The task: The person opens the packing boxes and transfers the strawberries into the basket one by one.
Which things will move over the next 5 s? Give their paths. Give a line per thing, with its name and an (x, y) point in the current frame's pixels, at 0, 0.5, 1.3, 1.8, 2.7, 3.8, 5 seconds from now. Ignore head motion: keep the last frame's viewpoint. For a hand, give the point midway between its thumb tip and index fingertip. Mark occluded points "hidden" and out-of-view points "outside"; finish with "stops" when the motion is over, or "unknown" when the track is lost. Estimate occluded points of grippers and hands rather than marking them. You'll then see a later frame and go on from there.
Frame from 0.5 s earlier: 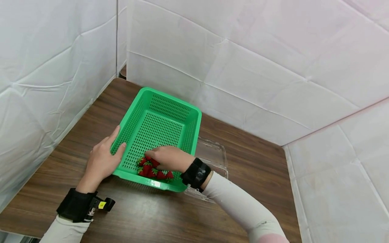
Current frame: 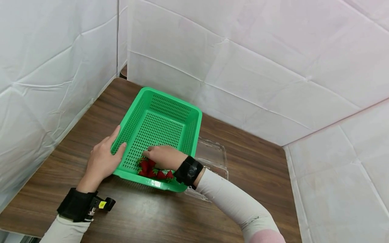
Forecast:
right hand: (153, 159) (154, 159) (165, 158) (186, 162) (210, 173) (215, 184) (215, 184)

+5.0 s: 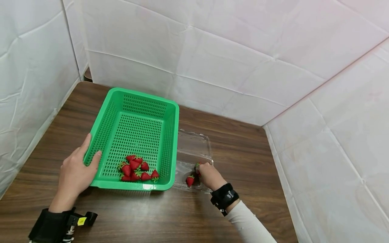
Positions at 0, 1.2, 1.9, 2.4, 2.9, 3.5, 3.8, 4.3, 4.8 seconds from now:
red strawberry: (199, 172) (193, 164) (177, 154) (159, 158) (145, 161) (139, 160) (136, 160) (132, 159) (133, 159)
right hand: (203, 175) (193, 165) (176, 154) (159, 158) (145, 163) (134, 170) (138, 164) (142, 160) (142, 160)

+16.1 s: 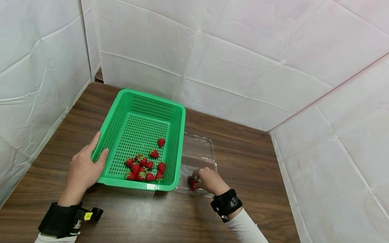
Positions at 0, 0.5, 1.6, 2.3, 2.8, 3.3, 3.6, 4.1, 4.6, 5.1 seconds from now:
red strawberry: (193, 184) (194, 183) (196, 168) (192, 158) (181, 153) (170, 151) (161, 150) (150, 153) (146, 155) (145, 155)
right hand: (195, 181) (195, 182) (196, 170) (192, 159) (182, 153) (170, 151) (163, 151) (153, 152) (150, 150) (148, 151)

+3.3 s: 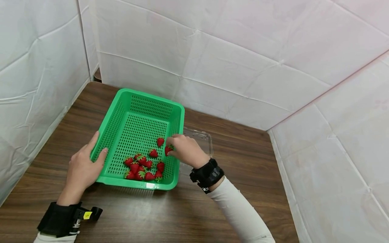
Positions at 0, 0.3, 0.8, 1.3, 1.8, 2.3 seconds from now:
red strawberry: (169, 150) (160, 149) (149, 152) (145, 154) stops
right hand: (169, 150) (162, 151) (152, 152) (149, 150) (147, 150) (150, 148)

